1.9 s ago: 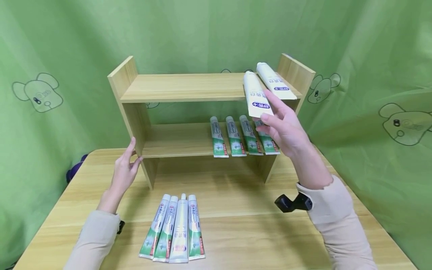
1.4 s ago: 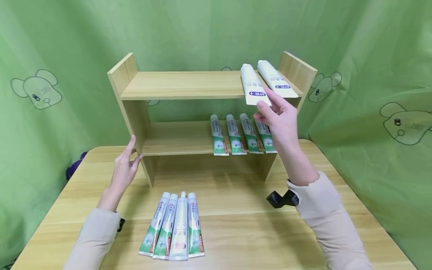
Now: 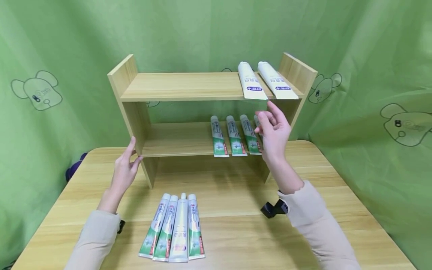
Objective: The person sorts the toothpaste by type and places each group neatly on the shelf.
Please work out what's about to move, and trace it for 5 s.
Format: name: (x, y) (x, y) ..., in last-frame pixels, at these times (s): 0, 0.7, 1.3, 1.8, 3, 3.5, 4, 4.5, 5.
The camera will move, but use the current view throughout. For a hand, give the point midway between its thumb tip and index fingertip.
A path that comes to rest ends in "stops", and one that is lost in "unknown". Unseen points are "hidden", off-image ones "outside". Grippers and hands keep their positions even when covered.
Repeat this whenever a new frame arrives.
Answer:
left hand: (150, 147) (150, 145) (150, 146) (150, 146) (150, 168) (152, 180) (156, 193) (160, 200) (163, 201)
right hand: (274, 107) (295, 135) (294, 141) (295, 135) stops

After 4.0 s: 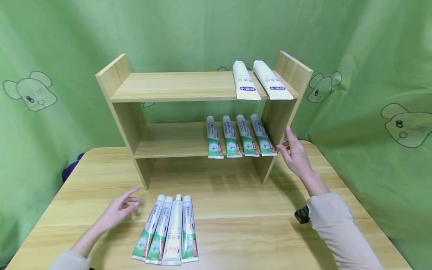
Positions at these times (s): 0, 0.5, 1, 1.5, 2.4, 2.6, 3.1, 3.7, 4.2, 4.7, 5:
green and white toothpaste tube: (149, 227) (149, 227) (149, 227) (149, 227) (149, 226) (148, 226) (148, 226) (146, 224) (150, 219) (159, 204) (167, 192)
left hand: (151, 195) (155, 202) (158, 203) (159, 207) (164, 216) (165, 217) (166, 217) (163, 212) (168, 207) (175, 194) (182, 184)

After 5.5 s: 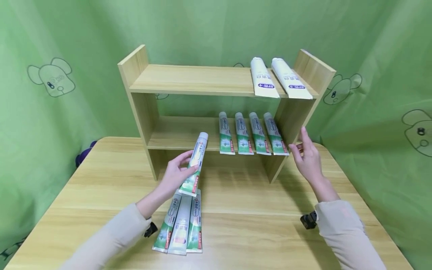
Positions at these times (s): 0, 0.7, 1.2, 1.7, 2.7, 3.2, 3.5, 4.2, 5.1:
green and white toothpaste tube: (194, 164) (200, 156) (202, 152) (204, 150) (205, 146) (205, 144) (205, 144) (207, 138) (208, 134)
left hand: (206, 158) (209, 151) (211, 149) (216, 159) (216, 156) (217, 158) (214, 158) (216, 151) (218, 146)

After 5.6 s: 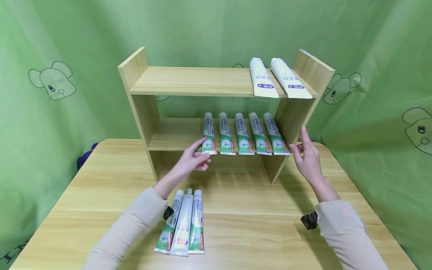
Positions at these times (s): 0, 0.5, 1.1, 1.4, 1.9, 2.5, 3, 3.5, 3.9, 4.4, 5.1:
left hand: (218, 146) (208, 155) (190, 175) (184, 180) (183, 189) (181, 195) (181, 201) (183, 209) (184, 212) stops

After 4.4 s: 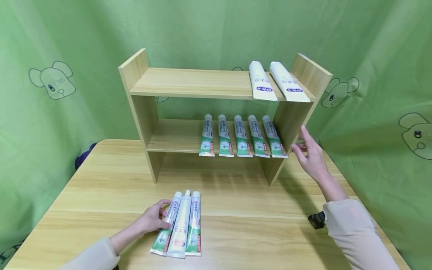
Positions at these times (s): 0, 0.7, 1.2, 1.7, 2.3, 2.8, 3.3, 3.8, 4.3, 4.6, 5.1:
green and white toothpaste tube: (167, 224) (164, 223) (164, 214) (170, 202) (176, 192) (178, 182) (183, 175) (183, 168) (186, 155) (188, 154) (188, 147)
left hand: (182, 214) (180, 215) (181, 206) (185, 194) (186, 200) (187, 189) (193, 181) (196, 173) (198, 172) (200, 170) (198, 161)

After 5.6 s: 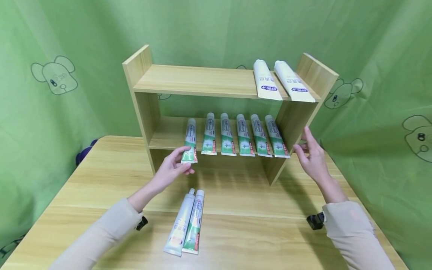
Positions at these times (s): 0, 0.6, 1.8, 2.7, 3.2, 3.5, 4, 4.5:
left hand: (201, 156) (198, 151) (201, 147) (198, 150) (196, 162) (195, 170) (190, 186) (191, 195)

